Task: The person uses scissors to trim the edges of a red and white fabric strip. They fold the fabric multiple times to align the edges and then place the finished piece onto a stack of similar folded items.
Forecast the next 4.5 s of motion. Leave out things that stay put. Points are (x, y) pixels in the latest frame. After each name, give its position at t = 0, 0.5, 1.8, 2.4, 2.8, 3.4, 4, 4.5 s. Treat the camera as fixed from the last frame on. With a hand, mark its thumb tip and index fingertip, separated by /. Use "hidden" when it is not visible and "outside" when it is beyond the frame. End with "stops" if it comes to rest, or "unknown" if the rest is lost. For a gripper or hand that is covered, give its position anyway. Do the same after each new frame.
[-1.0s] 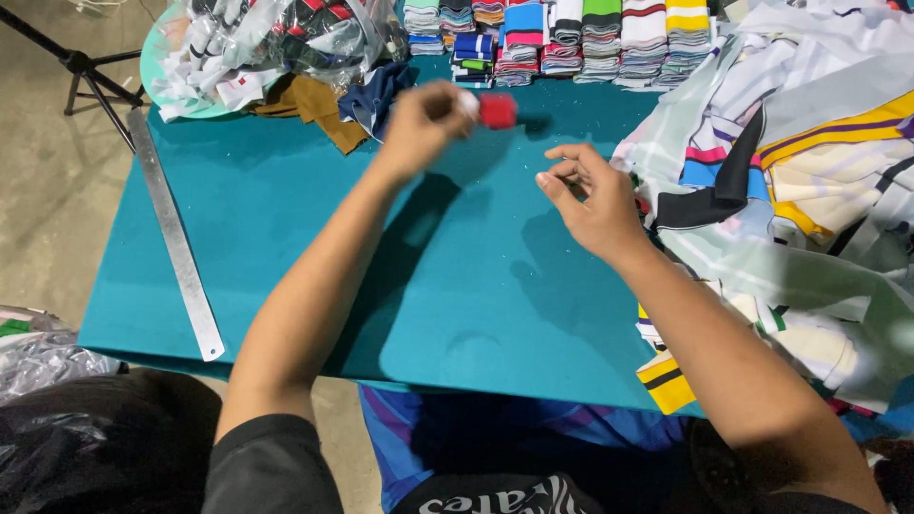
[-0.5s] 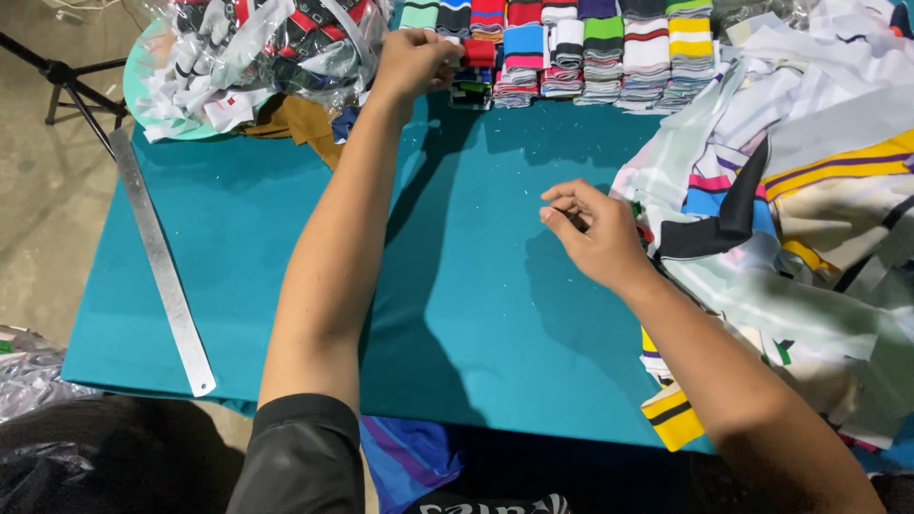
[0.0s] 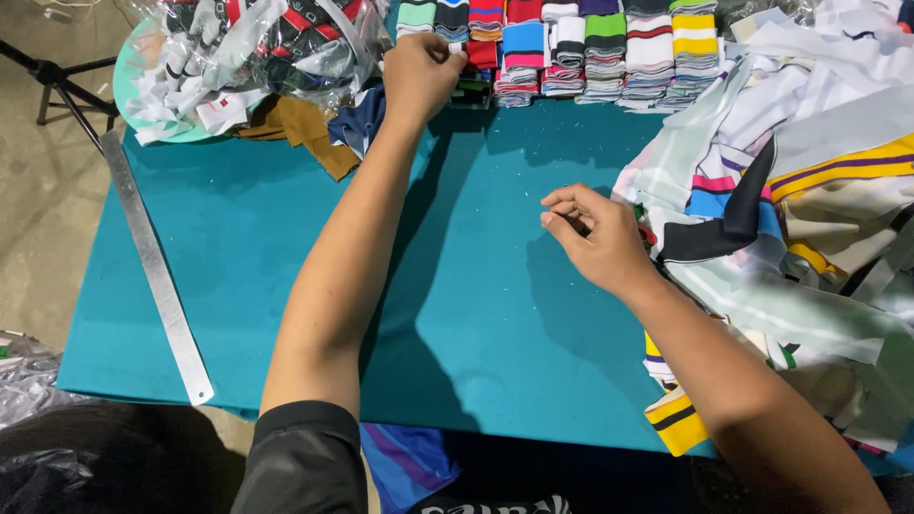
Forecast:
left hand: (464, 51)/(452, 57) (460, 61)/(453, 59) (472, 78)/(466, 56) (468, 85)/(473, 59) (469, 83)/(476, 66) (457, 76)/(459, 57) (448, 79)/(441, 63) (458, 94)/(439, 49)
right hand: (545, 215)/(543, 207) (546, 215)/(543, 206) (545, 216)/(543, 209) (544, 217)/(541, 210) (544, 216)/(541, 209) (546, 208)/(543, 199) (487, 109)/(484, 79) (470, 99)/(480, 49)

